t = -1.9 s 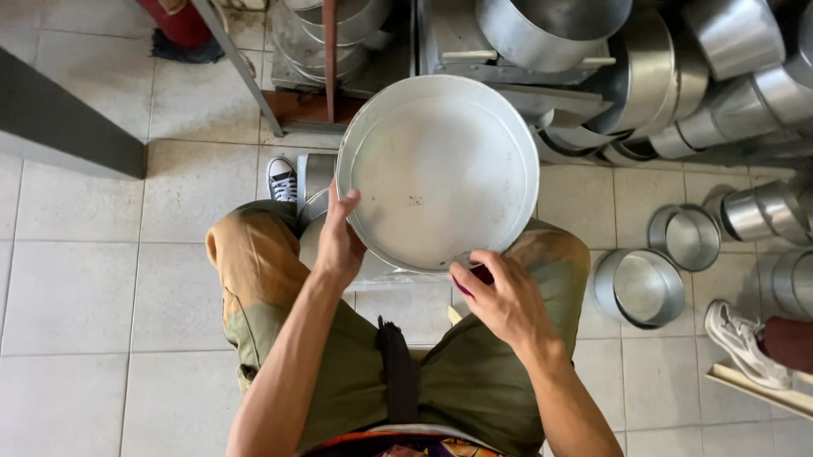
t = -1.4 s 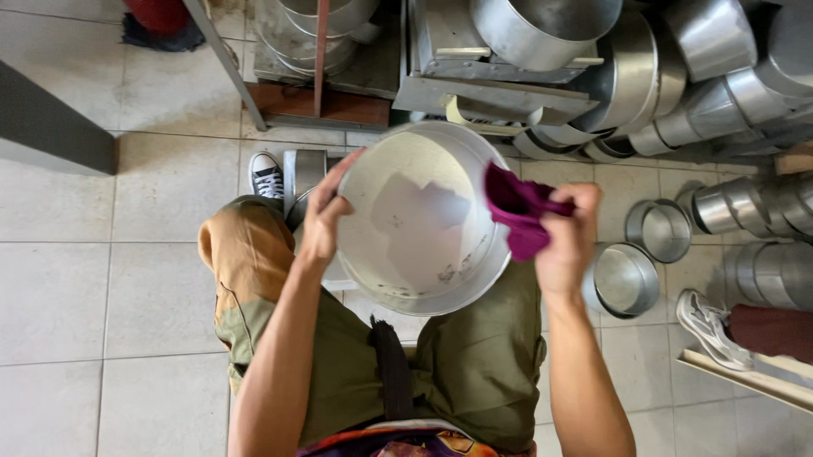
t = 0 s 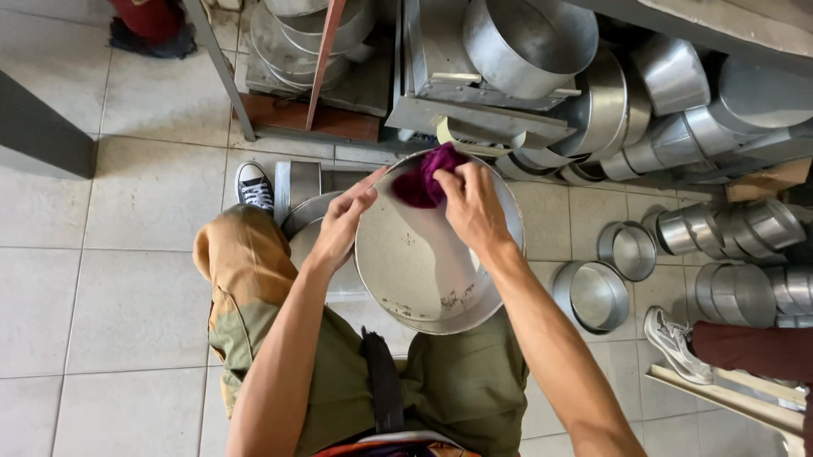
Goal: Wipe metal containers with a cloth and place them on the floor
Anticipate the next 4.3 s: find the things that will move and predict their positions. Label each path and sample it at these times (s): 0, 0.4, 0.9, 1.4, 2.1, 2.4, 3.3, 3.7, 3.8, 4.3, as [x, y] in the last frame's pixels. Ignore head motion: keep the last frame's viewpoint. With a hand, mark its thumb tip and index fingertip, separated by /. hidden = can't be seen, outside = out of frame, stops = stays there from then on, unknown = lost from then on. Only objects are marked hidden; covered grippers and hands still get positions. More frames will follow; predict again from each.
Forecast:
round aluminum cake pan: [438, 244] [439, 239] [434, 237] [432, 229] [431, 210] [443, 212] [422, 198] [427, 204] [417, 193] [396, 193]
magenta cloth: [429, 175] [399, 183] [416, 169] [364, 234] [358, 244] [362, 220] [348, 240] [361, 249] [357, 247] [395, 265]
left hand: [379, 200]/[389, 180] [379, 216]/[388, 179] [376, 221]/[377, 182] [364, 205]/[372, 177] [340, 201]/[348, 171] [347, 201]/[355, 170] [323, 196]/[332, 162] [352, 203]/[355, 170] [336, 197]/[338, 162] [295, 189]/[279, 137]
right hand: [448, 198]/[435, 188] [401, 206]/[419, 170] [429, 190]/[437, 169] [371, 251]/[360, 229] [369, 260]/[352, 243] [368, 248]/[362, 208] [359, 263]/[339, 240] [374, 284]/[348, 251] [369, 287]/[346, 255] [405, 299]/[388, 284]

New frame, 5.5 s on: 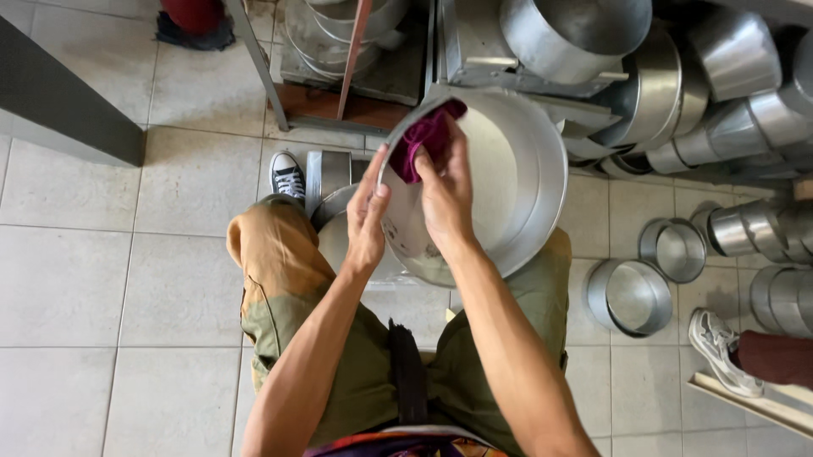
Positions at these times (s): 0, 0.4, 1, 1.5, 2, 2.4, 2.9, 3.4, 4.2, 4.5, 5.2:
round aluminum cake pan: [473, 187] [436, 159] [458, 246] [423, 180] [456, 207] [450, 198] [415, 169] [455, 199] [420, 161] [448, 202] [408, 161]
magenta cloth: [424, 140] [426, 236] [432, 170] [451, 219] [447, 148] [388, 197] [447, 196] [453, 149] [409, 220] [383, 193] [404, 227]
left hand: [386, 192]/[385, 154] [357, 170]/[353, 137] [394, 177]/[404, 164] [359, 170]/[357, 136] [384, 191]/[387, 159] [373, 184]/[379, 153] [336, 180]/[329, 144] [372, 186]/[374, 153] [346, 176]/[335, 145] [364, 186]/[365, 157] [319, 163]/[311, 141]
right hand: [409, 166]/[437, 130] [451, 262]/[431, 247] [456, 188]/[445, 184] [456, 273]/[443, 239] [435, 178]/[452, 140] [383, 249]/[365, 215] [436, 223]/[442, 183] [434, 182]/[449, 137] [405, 249]/[415, 222] [372, 225]/[366, 191] [394, 274]/[399, 236]

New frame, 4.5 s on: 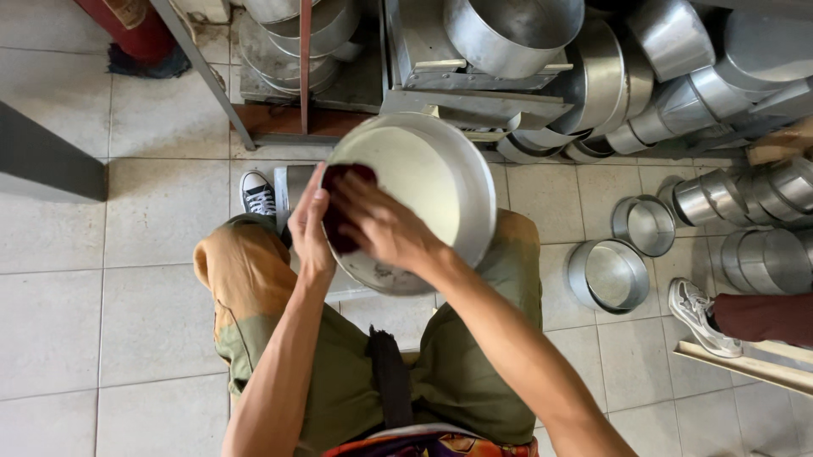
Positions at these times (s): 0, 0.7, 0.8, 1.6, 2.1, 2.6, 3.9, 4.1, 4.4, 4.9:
round aluminum cake pan: [409, 203] [366, 167] [376, 173] [396, 197] [395, 201] [396, 198] [393, 226] [388, 211] [356, 170] [403, 194]
magenta cloth: [346, 201] [370, 232] [371, 235] [481, 188] [551, 159] [353, 214] [408, 174] [457, 166] [429, 222] [511, 195]
left hand: [325, 196]/[323, 167] [277, 177]/[268, 156] [269, 173]/[272, 150] [279, 193]/[312, 215] [297, 195]/[321, 232] [329, 211]/[336, 260] [357, 229]/[350, 259] [321, 220]/[327, 252] [264, 203]/[303, 228] [253, 204]/[313, 192]
right hand: [338, 234]/[328, 200] [364, 279]/[366, 241] [371, 266]/[376, 244] [501, 165]/[487, 143] [590, 164]/[583, 145] [335, 261]/[318, 227] [408, 200]/[398, 178] [470, 154]/[471, 153] [447, 209]/[428, 204] [514, 195]/[489, 191]

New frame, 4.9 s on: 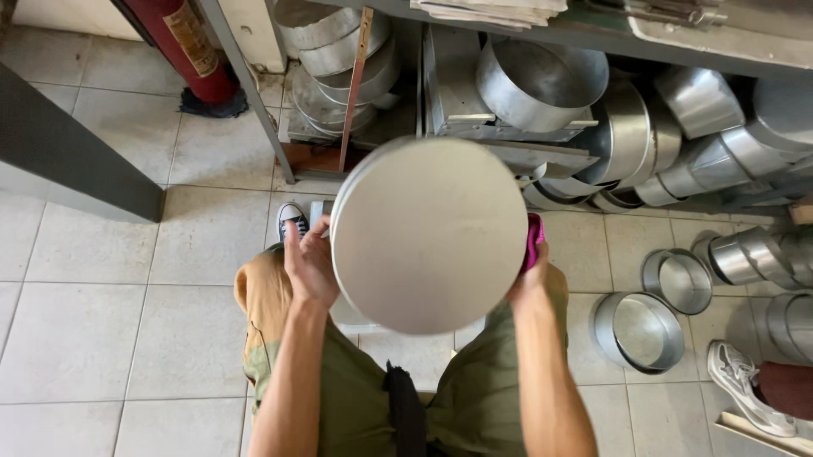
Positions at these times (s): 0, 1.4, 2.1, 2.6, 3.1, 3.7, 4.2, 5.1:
round aluminum cake pan: [429, 235] [379, 200] [414, 219] [630, 254] [584, 429] [549, 386] [571, 382] [571, 382]
magenta cloth: [533, 241] [511, 239] [530, 201] [723, 371] [545, 423] [507, 392] [553, 384] [461, 239]
left hand: [293, 237]/[347, 228] [294, 237]/[320, 224] [348, 223]/[374, 211] [511, 208]/[517, 207] [628, 330]/[624, 330] [561, 392]/[554, 384] [551, 298]/[564, 297] [372, 249]/[353, 241]
right hand: [536, 241]/[513, 237] [530, 238]/[519, 227] [531, 199]/[523, 188] [700, 357]/[711, 316] [530, 423]/[542, 419] [502, 392]/[507, 390] [564, 376]/[565, 378] [515, 229]/[481, 227]

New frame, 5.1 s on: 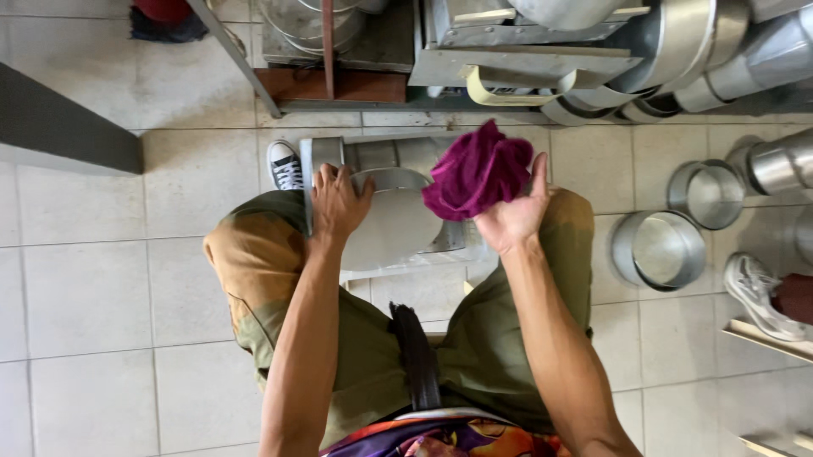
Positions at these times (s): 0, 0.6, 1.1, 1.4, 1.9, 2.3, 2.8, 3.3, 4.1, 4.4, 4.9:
magenta cloth: [478, 173] [462, 187] [454, 190] [459, 226] [444, 207] [466, 195] [490, 195] [459, 181] [496, 219] [479, 201] [481, 201]
left hand: [375, 186]/[352, 178] [449, 228]/[446, 186] [430, 209]/[432, 204] [428, 221]/[422, 173] [420, 199]/[419, 192] [418, 203]/[415, 201] [443, 217]/[434, 197] [489, 217]/[464, 195] [413, 198]/[422, 182] [405, 193]/[406, 176] [395, 177]/[389, 164]
right hand: [543, 156]/[502, 156] [461, 227]/[467, 177] [466, 211]/[467, 190] [443, 214]/[448, 204] [471, 228]/[476, 214] [522, 176]/[521, 167] [521, 177]/[505, 169] [463, 221]/[484, 167] [577, 195]/[601, 178] [578, 191]/[598, 175] [624, 175]/[635, 176]

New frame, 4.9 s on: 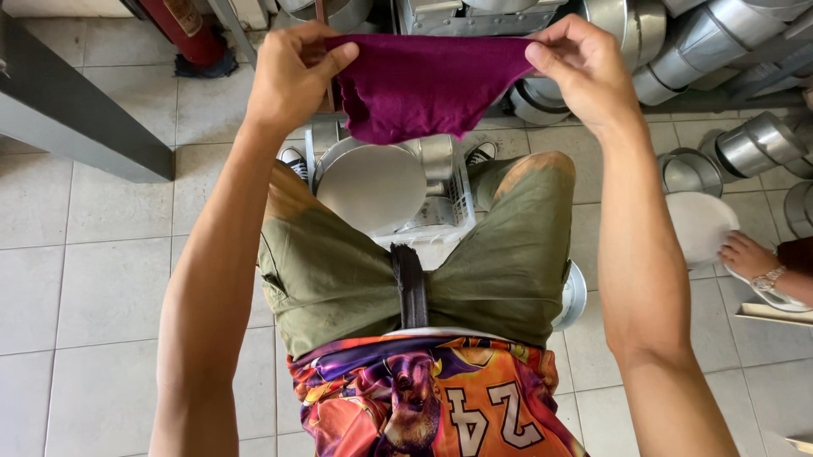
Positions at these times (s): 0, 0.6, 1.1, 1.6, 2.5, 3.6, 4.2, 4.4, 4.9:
magenta cloth: [426, 84] [431, 113] [459, 105] [451, 110] [369, 157] [384, 140] [488, 104] [517, 98] [461, 63]
round aluminum cake pan: [371, 185] [371, 185] [371, 185] [371, 185] [371, 185] [371, 185] [396, 189] [406, 174] [455, 121]
left hand: [357, 56]/[354, 53] [438, 66]/[430, 72] [433, 107]/[429, 81] [430, 104]/[420, 85] [369, 222]/[380, 206] [380, 177]/[368, 151] [397, 174]/[382, 199] [379, 144]/[379, 175] [373, 119]/[395, 130]
right hand: [528, 56]/[537, 56] [437, 81]/[435, 61] [481, 74]/[480, 52] [478, 76]/[475, 64] [409, 208]/[402, 195] [402, 167]/[398, 149] [505, 111]/[504, 97] [545, 91]/[538, 80] [418, 118]/[428, 64]

